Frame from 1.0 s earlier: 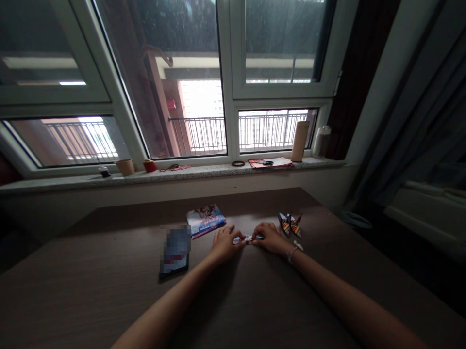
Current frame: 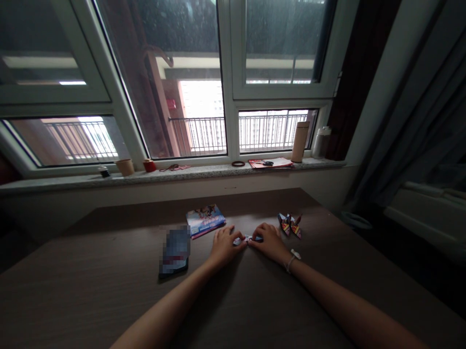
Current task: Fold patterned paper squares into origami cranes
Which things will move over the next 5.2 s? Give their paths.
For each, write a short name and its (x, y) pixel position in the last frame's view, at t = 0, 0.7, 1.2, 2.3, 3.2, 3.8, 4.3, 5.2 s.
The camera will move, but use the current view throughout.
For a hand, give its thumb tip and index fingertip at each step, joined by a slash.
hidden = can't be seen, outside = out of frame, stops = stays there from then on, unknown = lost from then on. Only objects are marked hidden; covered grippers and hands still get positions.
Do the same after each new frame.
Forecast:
right hand: (248, 239)/(253, 240) (250, 241)/(253, 240) (255, 243)/(253, 241) (248, 240)/(253, 240) (257, 243)/(253, 241) (256, 241)/(249, 237) (251, 241)/(253, 238) (252, 243)/(244, 239)

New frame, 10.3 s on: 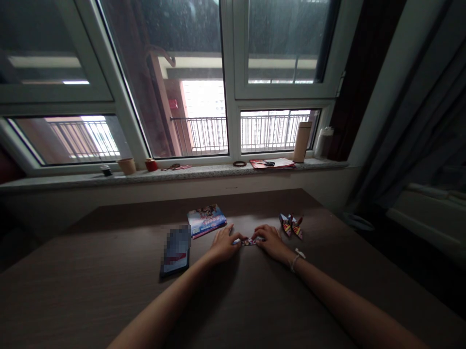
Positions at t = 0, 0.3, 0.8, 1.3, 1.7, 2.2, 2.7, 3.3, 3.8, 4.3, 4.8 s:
left hand: (239, 244)/(244, 238) (244, 242)/(244, 240) (246, 244)/(244, 239) (244, 243)/(245, 238) (239, 245)/(244, 238) (239, 245)/(244, 238) (241, 244)/(245, 238) (244, 242)/(244, 241) (243, 242)/(243, 238) (242, 235)/(243, 236) (245, 236)/(246, 238)
right hand: (257, 241)/(252, 239) (252, 240)/(252, 240) (249, 241)/(252, 239) (252, 242)/(252, 239) (256, 242)/(253, 240) (259, 243)/(254, 240) (253, 243)/(255, 240) (253, 242)/(254, 231) (253, 244)/(256, 235) (253, 240)/(256, 225) (251, 234)/(252, 236)

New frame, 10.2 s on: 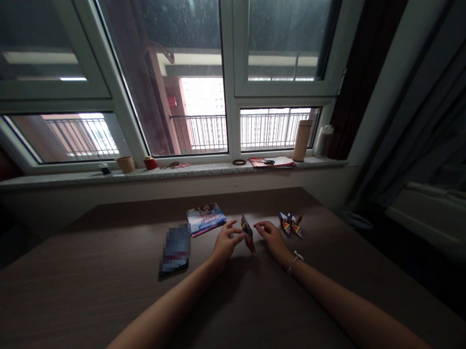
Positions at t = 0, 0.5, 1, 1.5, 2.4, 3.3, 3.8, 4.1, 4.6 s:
right hand: (256, 226)/(254, 226) (252, 233)/(250, 234) (255, 232)/(258, 234) (252, 231)/(253, 234) stops

